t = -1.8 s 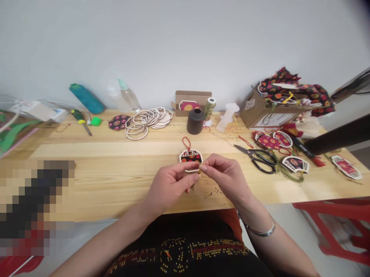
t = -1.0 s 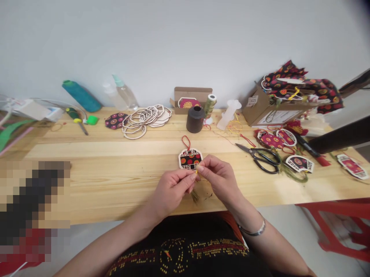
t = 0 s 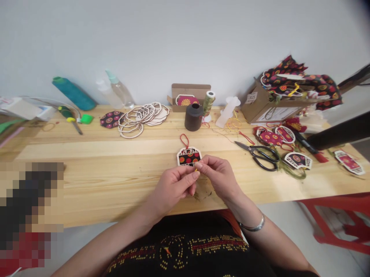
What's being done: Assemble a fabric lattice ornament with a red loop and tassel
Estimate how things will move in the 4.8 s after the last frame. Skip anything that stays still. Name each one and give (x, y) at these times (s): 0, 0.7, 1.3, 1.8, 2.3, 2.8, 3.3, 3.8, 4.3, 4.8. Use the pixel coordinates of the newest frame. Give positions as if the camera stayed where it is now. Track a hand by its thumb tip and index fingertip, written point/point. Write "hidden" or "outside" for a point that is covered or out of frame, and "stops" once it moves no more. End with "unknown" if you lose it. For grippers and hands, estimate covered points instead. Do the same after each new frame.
olive green tassel with yellow cord: (195, 185) (210, 224) (194, 181) (191, 183) (193, 180) (188, 185) (184, 189) (179, 187) (182, 202) (190, 197)
left hand: (199, 172)/(201, 180) (174, 175)/(176, 176) (195, 183)/(197, 188) (195, 183)/(195, 188) (192, 183)/(193, 186) (190, 180)/(192, 182) (189, 177)/(192, 179) (184, 175)/(188, 174) (192, 183)/(195, 189) (194, 193)/(195, 185)
right hand: (195, 164)/(198, 170) (218, 214)/(217, 219) (196, 170)/(192, 175) (192, 175)/(196, 178) (204, 163)/(203, 169) (252, 140)/(251, 144) (291, 111)/(287, 113) (252, 137)/(247, 141) (192, 176)/(192, 177) (193, 166)/(189, 170)

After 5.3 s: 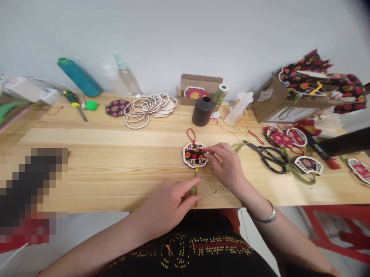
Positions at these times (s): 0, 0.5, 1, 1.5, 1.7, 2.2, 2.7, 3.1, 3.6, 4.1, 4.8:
translucent white glue bottle: (237, 109) (237, 109) (237, 109) (238, 108) (253, 102) (210, 168) (197, 162) (216, 188) (256, 180) (251, 173) (243, 172)
left hand: (198, 196)/(203, 179) (199, 190)/(207, 183) (184, 166)/(188, 155) (178, 166)/(182, 152) (179, 167)/(183, 153) (206, 185)/(205, 161) (196, 166)/(200, 157) (215, 179)/(218, 175) (191, 181)/(200, 175) (197, 176)/(206, 174) (199, 175)/(202, 173)
right hand: (207, 153)/(201, 150) (207, 169)/(203, 171) (236, 133)/(240, 136) (228, 114)/(232, 113) (237, 109)/(241, 108) (205, 187)/(200, 172) (205, 188)/(208, 162) (213, 190)/(217, 187) (241, 192)/(252, 169) (243, 182)/(248, 159) (237, 180)/(241, 162)

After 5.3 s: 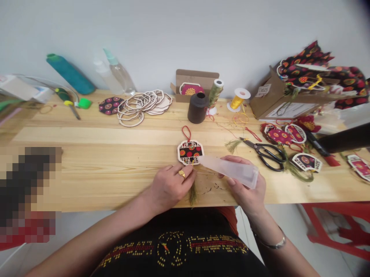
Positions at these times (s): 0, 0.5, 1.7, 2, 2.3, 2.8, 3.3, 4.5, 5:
translucent white glue bottle: (231, 170) (226, 169) (220, 163) (220, 163) (219, 162) (217, 162) (215, 160) (218, 160) (219, 160)
right hand: (225, 178)/(231, 160) (220, 175)/(225, 160) (213, 167)/(219, 157) (213, 167)/(218, 156) (212, 168)/(217, 157) (210, 167)/(214, 157) (207, 165)/(211, 156) (209, 165)/(214, 156) (211, 164)/(216, 155)

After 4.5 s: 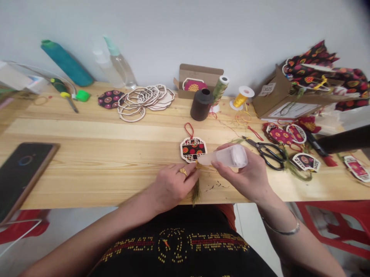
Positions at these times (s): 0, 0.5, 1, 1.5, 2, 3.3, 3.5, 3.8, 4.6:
translucent white glue bottle: (225, 158) (227, 157) (228, 157) (231, 157) (278, 137) (237, 103) stops
right hand: (214, 163)/(219, 154) (216, 162)/(221, 153) (215, 161)/(221, 152) (220, 161)/(225, 151) (315, 147)/(276, 120) (232, 111)/(245, 99) (226, 137)/(215, 136) (217, 161)/(200, 156) (221, 158)/(211, 135)

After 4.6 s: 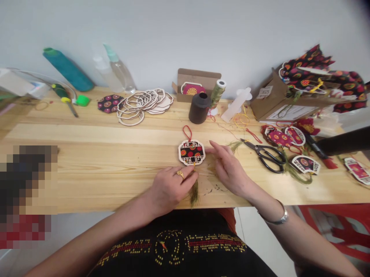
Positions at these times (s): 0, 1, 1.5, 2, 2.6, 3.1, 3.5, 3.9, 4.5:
left hand: (190, 177)/(197, 174) (191, 177)/(197, 174) (184, 167)/(187, 154) (187, 164)/(185, 146) (186, 170)/(192, 164) stops
right hand: (219, 161)/(209, 138) (212, 168)/(194, 164) (211, 169)/(194, 163) (212, 169)/(194, 164) (213, 170)/(194, 163) (212, 170)/(195, 163) (212, 169)/(195, 163) (212, 170)/(194, 163) (207, 170)/(196, 162)

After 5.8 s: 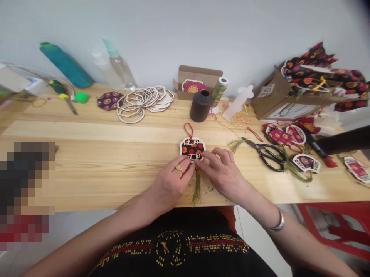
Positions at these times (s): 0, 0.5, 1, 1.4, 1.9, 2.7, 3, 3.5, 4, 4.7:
left hand: (188, 173)/(197, 163) (189, 173)/(198, 163) (188, 172)/(195, 162) (188, 172)/(195, 163) (188, 172)/(195, 162) (189, 173)/(196, 164) (187, 173)/(195, 165) (185, 162)/(187, 147) (186, 171)/(195, 162) (186, 172)/(195, 163)

